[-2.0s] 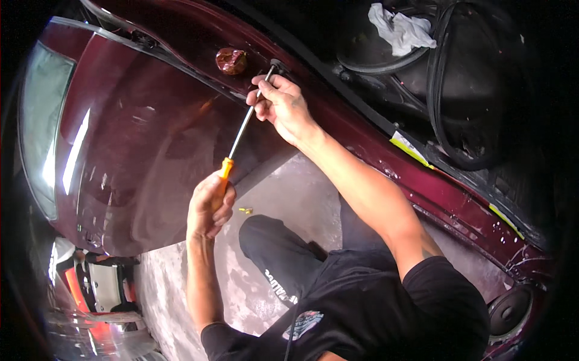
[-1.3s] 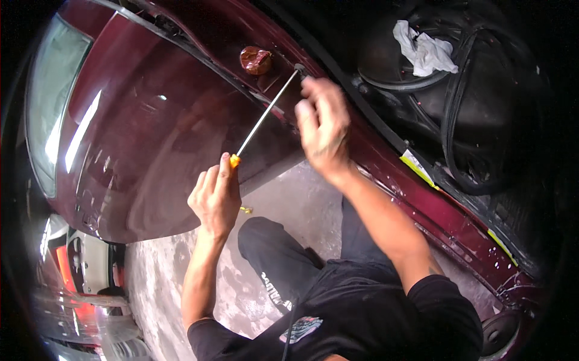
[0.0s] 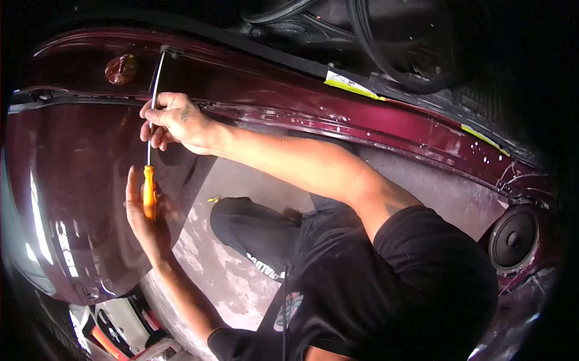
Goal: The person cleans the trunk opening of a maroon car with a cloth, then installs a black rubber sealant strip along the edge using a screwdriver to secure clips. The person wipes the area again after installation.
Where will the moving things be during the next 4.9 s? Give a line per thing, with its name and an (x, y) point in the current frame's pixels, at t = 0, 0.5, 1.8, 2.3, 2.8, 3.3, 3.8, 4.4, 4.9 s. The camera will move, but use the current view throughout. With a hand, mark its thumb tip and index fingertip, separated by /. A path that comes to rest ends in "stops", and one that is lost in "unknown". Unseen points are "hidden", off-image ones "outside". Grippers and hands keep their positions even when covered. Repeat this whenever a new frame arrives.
yellow-handled screwdriver: (148, 165) (144, 166) (147, 163) (150, 165) (147, 170) (164, 162) (226, 155) (258, 90) (252, 93)
long strip of yellow masking tape: (355, 87) (355, 87) (355, 87) (355, 87) (355, 87) (355, 87) (388, 101) (378, 103) (430, 125)
left hand: (129, 196)/(137, 168) (139, 192)/(139, 169) (152, 186)/(141, 172) (150, 185)/(154, 174) (152, 185)/(157, 179) (167, 178)/(169, 177) (226, 171)/(221, 164) (256, 104)/(249, 97) (252, 106)/(245, 98)
right hand: (144, 109)/(142, 116) (145, 104)/(141, 109) (153, 93)/(147, 99) (154, 92)/(148, 100) (152, 95)/(147, 104) (191, 96)/(188, 92) (341, 88)/(341, 86) (348, 110)/(346, 105) (363, 187)/(362, 182)

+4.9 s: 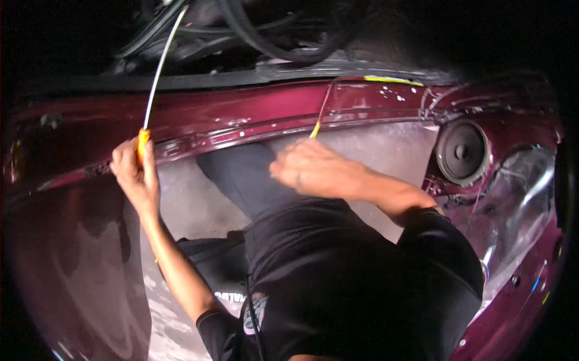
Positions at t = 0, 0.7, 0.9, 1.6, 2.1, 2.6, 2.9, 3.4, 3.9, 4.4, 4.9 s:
yellow-handled screwdriver: (145, 130) (149, 129) (155, 126) (153, 136) (145, 228) (140, 228) (138, 232) (148, 229) (156, 248) (156, 229) (165, 223)
long strip of yellow masking tape: (335, 81) (333, 240) (359, 198) (334, 208) stops
paint-covered scrap of yellow tape: (17, 156) (17, 156) (17, 156) (17, 156) (17, 156) (17, 156) (20, 155) (23, 146) (24, 140) stops
left hand: (148, 144)/(140, 138) (153, 144)/(143, 137) (157, 142)/(148, 135) (158, 150)/(151, 144) (158, 229)/(154, 220) (150, 230)/(149, 223) (149, 231)/(148, 227) (159, 231)/(157, 226) (166, 246)/(166, 243) (168, 231)/(164, 227) (176, 226)/(172, 223)
right hand: (289, 177)/(286, 172) (287, 197)/(286, 194) (334, 166)/(327, 164) (303, 158)/(309, 154) (69, 123)/(61, 119) (37, 134)/(36, 130) (33, 150)/(28, 147) (31, 140)/(29, 146) (41, 141)/(25, 144) (56, 131)/(48, 124) (18, 129)/(22, 111)

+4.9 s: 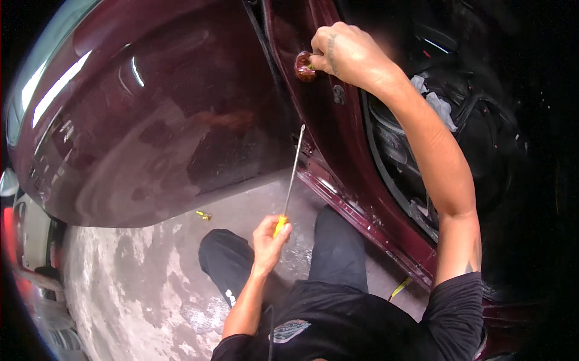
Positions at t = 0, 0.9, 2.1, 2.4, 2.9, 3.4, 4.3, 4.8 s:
yellow-handled screwdriver: (284, 216) (282, 214) (281, 223) (265, 228) (260, 231) (254, 186) (242, 244) (198, 270)
paint-covered scrap of yellow tape: (309, 65) (312, 67) (318, 75) (317, 73) (326, 80) (287, 161) hidden hidden
paint-covered yellow tape wrapping: (303, 68) (303, 68) (303, 68) (303, 68) (303, 68) (303, 68) (310, 72) (320, 90)
left hand: (289, 225)/(286, 221) (288, 223)/(285, 219) (288, 234)/(285, 229) (272, 237)/(270, 233) (266, 239)/(264, 237) (272, 190)/(267, 175) (243, 252)/(239, 248) (200, 272)/(196, 275)
right hand: (317, 54)/(329, 52) (331, 62)/(318, 53) (330, 70)/(328, 66) (330, 70)/(331, 65) (339, 82)/(339, 76) (302, 159)/(297, 154) (326, 86)/(332, 78) (323, 96)/(326, 96)

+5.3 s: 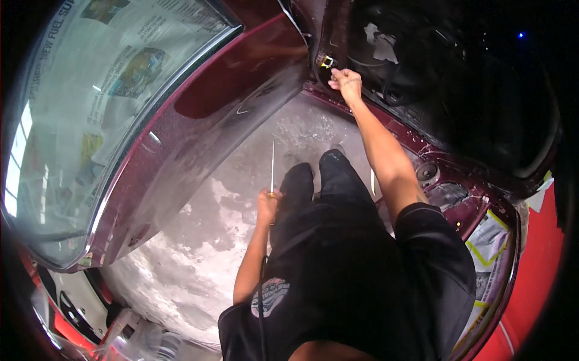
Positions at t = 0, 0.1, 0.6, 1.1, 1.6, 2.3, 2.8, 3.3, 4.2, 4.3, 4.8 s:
yellow-handled screwdriver: (272, 190) (269, 191) (258, 198) (266, 199) (275, 182) (271, 168) (255, 167) (253, 165) stops
paint-covered yellow tape wrapping: (325, 61) (324, 63) (324, 62) (320, 63) (315, 64) (317, 63) (323, 64) (314, 65) (321, 65) (324, 66) (323, 77)
left hand: (278, 193)/(278, 194) (276, 194)/(276, 195) (264, 199)/(264, 202) (271, 202)/(268, 205) (279, 184)/(279, 185) (276, 171)/(271, 175) (257, 171)/(252, 172) (253, 172)/(249, 174) (249, 170)/(250, 171) stops
right hand: (333, 70)/(333, 76) (329, 66)/(328, 70) (326, 67)/(329, 69) (337, 94)/(332, 93) (320, 66)/(320, 65) (319, 68)/(320, 69) (322, 68)/(324, 68) (316, 71)/(318, 71) (344, 65)/(345, 66) (346, 67)/(347, 66) (345, 83)/(343, 81)

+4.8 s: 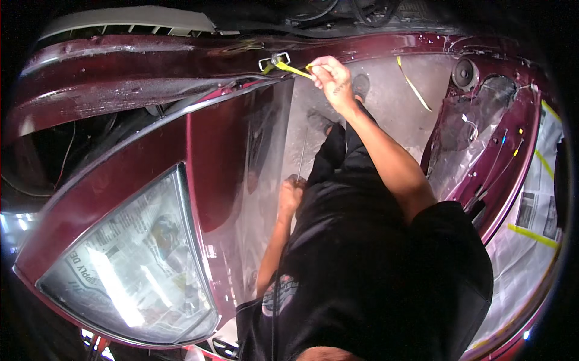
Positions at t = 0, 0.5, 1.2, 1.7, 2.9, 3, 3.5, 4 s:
yellow-handled screwdriver: (299, 177) (297, 173) (296, 179) (301, 169) (366, 118) (369, 111) (345, 46) hidden
paint-covered yellow tape wrapping: (293, 69) (277, 60) (287, 58) (395, 125) hidden hidden hidden hidden
left hand: (301, 183)/(302, 183) (300, 178)/(300, 178) (301, 184)/(301, 185) (304, 172)/(303, 173) (356, 121)/(355, 111) (358, 115)/(357, 108) (348, 41)/(351, 45) outside
right hand: (315, 65)/(312, 64) (284, 61)/(278, 55) (292, 48)/(292, 46) (395, 129)/(396, 129) (366, 132)/(363, 124) (369, 126)/(367, 118) (361, 55)/(359, 47) outside

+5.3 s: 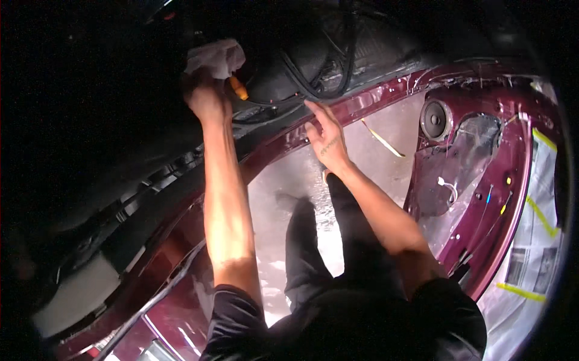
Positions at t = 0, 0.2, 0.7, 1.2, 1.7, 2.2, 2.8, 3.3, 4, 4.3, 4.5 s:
white cloth: (215, 58) (194, 52) (290, 186) (425, 223) hidden hidden hidden hidden (506, 95) (521, 100) hidden
left hand: (205, 66)/(204, 53) (159, 62)/(165, 42) (288, 186)/(285, 161) (287, 216)/(279, 199) (308, 218)/(293, 223) (332, 198)/(330, 194) (268, 238)/(272, 238) (255, 238)/(258, 238) unknown
right hand: (309, 122)/(308, 98) (295, 127)/(300, 99) (288, 195)/(287, 165) (428, 197)/(419, 162) unknown

